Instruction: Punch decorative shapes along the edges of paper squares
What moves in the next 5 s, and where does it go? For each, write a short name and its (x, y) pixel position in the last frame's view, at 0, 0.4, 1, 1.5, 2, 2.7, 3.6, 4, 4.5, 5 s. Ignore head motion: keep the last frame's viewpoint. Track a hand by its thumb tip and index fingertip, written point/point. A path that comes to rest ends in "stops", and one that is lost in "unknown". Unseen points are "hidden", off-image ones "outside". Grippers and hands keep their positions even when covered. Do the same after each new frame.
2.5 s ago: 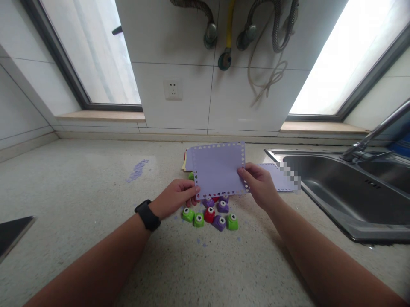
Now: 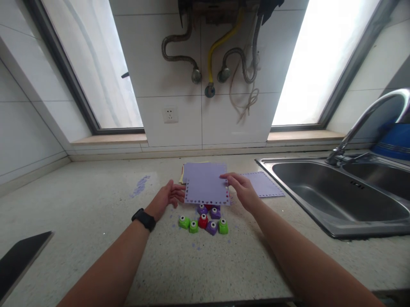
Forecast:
purple paper square with punched edges: (207, 184) (205, 183) (214, 173) (210, 143) (204, 140) (206, 128) (231, 137) (262, 165) (256, 182) (255, 184)
left hand: (176, 181)/(187, 191) (190, 194)/(188, 189) (177, 198)/(184, 195) (183, 241)/(178, 218) stops
right hand: (227, 177)/(221, 177) (221, 185)/(219, 178) (233, 182)/(231, 184) (238, 155)/(235, 159) (234, 150)/(233, 155) (235, 139)/(234, 143) (252, 147)/(249, 149) (278, 165)/(277, 163) (271, 176)/(273, 173) (262, 180)/(268, 174)

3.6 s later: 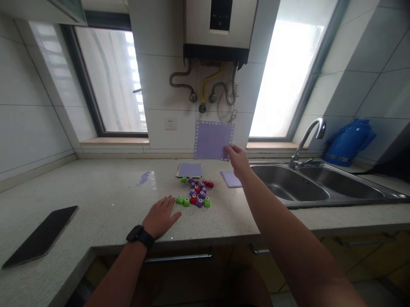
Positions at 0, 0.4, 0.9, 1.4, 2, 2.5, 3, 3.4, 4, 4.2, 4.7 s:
purple paper square with punched edges: (213, 141) (238, 163) (235, 178) (233, 179) (237, 178) stops
left hand: (180, 213)/(176, 199) (180, 213)/(176, 200) (179, 213)/(176, 199) (179, 213)/(175, 199) (178, 213)/(175, 199) (179, 213)/(175, 199) (178, 213)/(175, 199) (177, 208)/(175, 198) (177, 178)/(174, 175) (179, 175)/(176, 174) (181, 174)/(179, 174)
right hand: (225, 147)/(224, 149) (247, 163)/(247, 162) (245, 173)/(247, 171) (238, 175)/(243, 172) (228, 181)/(231, 178) (231, 180)/(234, 178) (232, 181)/(234, 178) (229, 180)/(231, 177) (210, 173)/(211, 171) (204, 173)/(206, 173) (202, 172)/(204, 173)

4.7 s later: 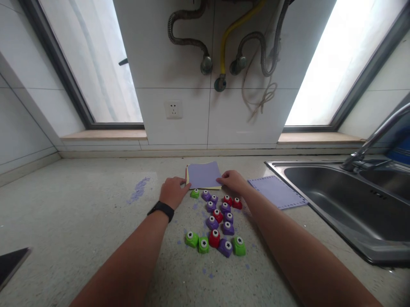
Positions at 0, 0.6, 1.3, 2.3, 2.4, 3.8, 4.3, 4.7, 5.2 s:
stack of colored paper squares: (204, 177) (205, 176) (206, 176) (209, 175) (210, 175) (209, 175) (212, 174) (213, 171) (200, 171)
bunch of purple and yellow paper squares: (204, 175) (211, 172) (212, 173) (211, 173) (211, 174) (210, 173) (213, 173) (214, 169) (202, 169)
right hand: (219, 179)/(222, 180) (225, 175)/(228, 172) (225, 176)/(227, 174) (223, 177)/(225, 172) (223, 175)/(225, 172) (219, 173)/(221, 171) (223, 167)/(225, 166) (225, 163)/(225, 161) (212, 171)/(212, 167)

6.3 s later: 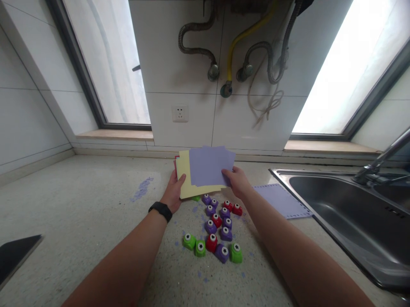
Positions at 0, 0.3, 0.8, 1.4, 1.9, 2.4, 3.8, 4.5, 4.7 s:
stack of colored paper squares: (199, 175) (197, 174) (196, 173) (198, 175) (198, 176) (196, 176) (193, 178) outside outside
bunch of purple and yellow paper squares: (210, 166) (215, 165) (216, 165) (212, 164) (205, 170) (201, 172) (202, 175) (219, 297) outside
left hand: (188, 175)/(182, 164) (187, 174)/(182, 165) (187, 174)/(181, 164) (193, 177)/(185, 165) (192, 179)/(186, 169) (190, 177)/(183, 169) (190, 177)/(182, 166) (135, 298)/(150, 240) outside/(150, 282)
right hand: (222, 170)/(221, 168) (226, 169)/(226, 166) (228, 168)/(227, 166) (223, 169)/(224, 164) (218, 171)/(220, 168) (223, 159)/(218, 160) (217, 175)/(216, 175) outside/(244, 274) outside

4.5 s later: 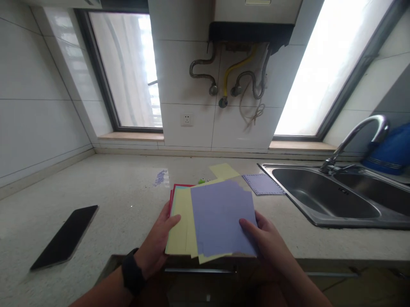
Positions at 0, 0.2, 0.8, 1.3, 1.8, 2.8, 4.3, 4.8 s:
stack of colored paper squares: (186, 220) (186, 241) (168, 246) (167, 238) (174, 241) stops
bunch of purple and yellow paper squares: (223, 218) (225, 262) (215, 262) (220, 258) (220, 272) (234, 280) hidden hidden
light green paper square: hidden (180, 227) (166, 249) (167, 242) (165, 241) (176, 243) (223, 173) (220, 173)
left hand: (183, 215)/(182, 196) (189, 243)/(186, 215) (166, 242)/(166, 220) (158, 229)/(156, 214) (187, 265)/(192, 278) (157, 277)/(174, 247) (225, 180)/(224, 175) (167, 226)/(171, 211)
right hand: (240, 218)/(236, 211) (245, 257)/(241, 246) (231, 262)/(228, 254) (236, 261)/(234, 252) (241, 272)/(235, 258) (253, 276)/(247, 264) unknown

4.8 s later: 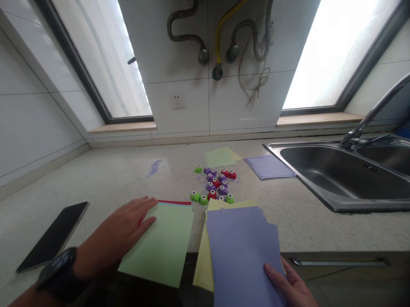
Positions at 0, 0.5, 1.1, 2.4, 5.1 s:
bunch of purple and yellow paper squares: hidden (212, 271) (198, 279) (201, 274) hidden
light green paper square: (161, 242) (160, 242) (153, 247) (162, 256) hidden
left hand: (153, 221)/(159, 204) (152, 276)/(161, 238) (153, 286)/(159, 239) (139, 299)/(169, 249) (146, 258)/(158, 225)

